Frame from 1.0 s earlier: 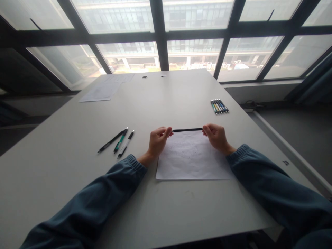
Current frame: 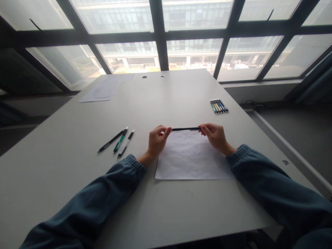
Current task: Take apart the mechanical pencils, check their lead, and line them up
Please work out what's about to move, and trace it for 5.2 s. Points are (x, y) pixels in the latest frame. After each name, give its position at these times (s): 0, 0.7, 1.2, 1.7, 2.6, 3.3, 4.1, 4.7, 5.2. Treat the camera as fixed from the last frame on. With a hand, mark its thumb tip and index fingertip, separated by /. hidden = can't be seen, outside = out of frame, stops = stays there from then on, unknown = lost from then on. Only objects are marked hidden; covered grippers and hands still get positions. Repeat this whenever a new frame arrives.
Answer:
left hand: (172, 128)/(171, 134) (173, 130)/(173, 130) (172, 132)/(173, 137) (177, 135)/(173, 126) (173, 131)/(172, 134) (172, 130)/(169, 141) (175, 132)/(175, 129) (175, 131)/(174, 132) (173, 131)/(172, 135)

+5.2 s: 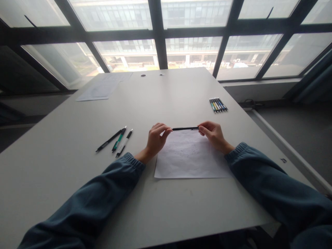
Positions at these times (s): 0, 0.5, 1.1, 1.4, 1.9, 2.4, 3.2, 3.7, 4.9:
black mechanical pencil: (186, 129) (185, 129) (186, 128) (188, 126) (189, 126) (192, 124) (192, 121) (187, 130) (186, 132)
thin pencil lead tube: hidden hidden hidden hidden hidden (178, 125) (180, 131) (182, 136) (185, 135)
left hand: (172, 130)/(171, 134) (171, 128)/(169, 138) (170, 128)/(169, 138) (171, 129)/(172, 134) (174, 131)/(175, 128) (169, 126)/(169, 128) (176, 132)/(174, 134) (178, 137)/(177, 138) (177, 136)/(177, 136)
right hand: (199, 127)/(199, 129) (198, 127)/(198, 127) (198, 128)/(199, 126) (200, 126)/(201, 124) (201, 125)/(201, 125) (204, 123)/(205, 122) (202, 122)/(202, 122) (197, 128)/(196, 127) (193, 136)/(193, 138)

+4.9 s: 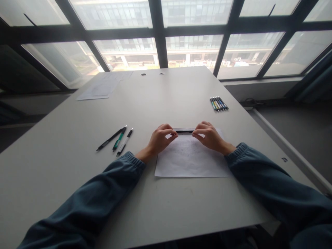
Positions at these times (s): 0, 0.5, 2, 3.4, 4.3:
right hand: (193, 135)/(193, 138) (196, 135)/(195, 138) (201, 125)/(201, 131) (195, 135)/(195, 138) (194, 134)/(194, 135)

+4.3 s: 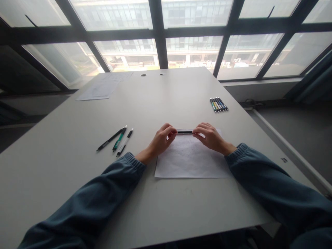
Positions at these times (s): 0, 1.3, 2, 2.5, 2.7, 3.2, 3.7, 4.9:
black mechanical pencil: (186, 132) (186, 132) (186, 132) (186, 132) (186, 132) (186, 132) (197, 122) (191, 127)
thin pencil lead tube: (185, 134) (185, 131) (185, 134) (185, 136) (185, 136) (186, 138) (176, 123) (176, 130)
left hand: (176, 134)/(177, 135) (176, 132)/(177, 130) (178, 134)/(180, 133) (180, 138)/(181, 137) (179, 138)/(181, 138) (180, 138)/(181, 140) (169, 127)/(170, 127) (173, 130)/(174, 131)
right hand: (194, 135)/(194, 136) (195, 132)/(195, 135) (194, 134)/(194, 137) (192, 137)/(192, 140) (191, 138)/(191, 141) (193, 132)/(192, 130) (202, 124)/(201, 124) (200, 126)/(198, 126)

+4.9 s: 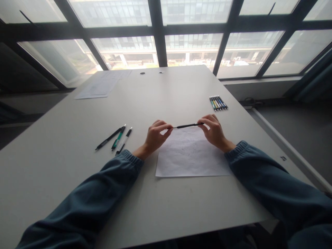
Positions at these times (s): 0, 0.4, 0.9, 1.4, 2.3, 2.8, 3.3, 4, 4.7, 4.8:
left hand: (172, 128)/(173, 129) (175, 131)/(175, 130) (175, 130)/(173, 129) (174, 129)/(175, 129) (174, 129)/(175, 127) (171, 125)/(169, 137) (174, 129)/(173, 128) (172, 126)/(169, 136) (175, 129)/(173, 129) (175, 130)/(173, 129)

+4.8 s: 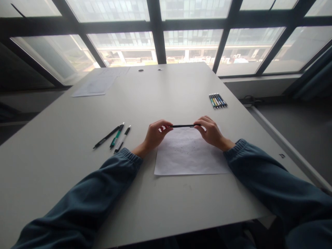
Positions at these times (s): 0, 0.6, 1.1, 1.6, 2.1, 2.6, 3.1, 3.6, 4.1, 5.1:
black mechanical pencil: (185, 126) (184, 126) (185, 126) (185, 126) (185, 126) (187, 123) (206, 126) (209, 128) (203, 118) (204, 126)
left hand: (173, 128)/(172, 127) (170, 124)/(169, 136) (174, 127)/(172, 131) (170, 124)/(169, 133) (174, 127)/(171, 134) (175, 130)/(173, 136) (173, 131)/(175, 137) (173, 130)/(177, 129) (175, 134)/(179, 132) (176, 133)/(179, 134)
right hand: (195, 127)/(193, 127) (194, 128)/(193, 127) (195, 127)/(193, 126) (195, 127)/(193, 126) (195, 127)/(193, 127) (199, 118)/(196, 116) (211, 107)/(211, 121) (207, 112)/(207, 116) (212, 109)/(198, 117) (191, 129)/(196, 131)

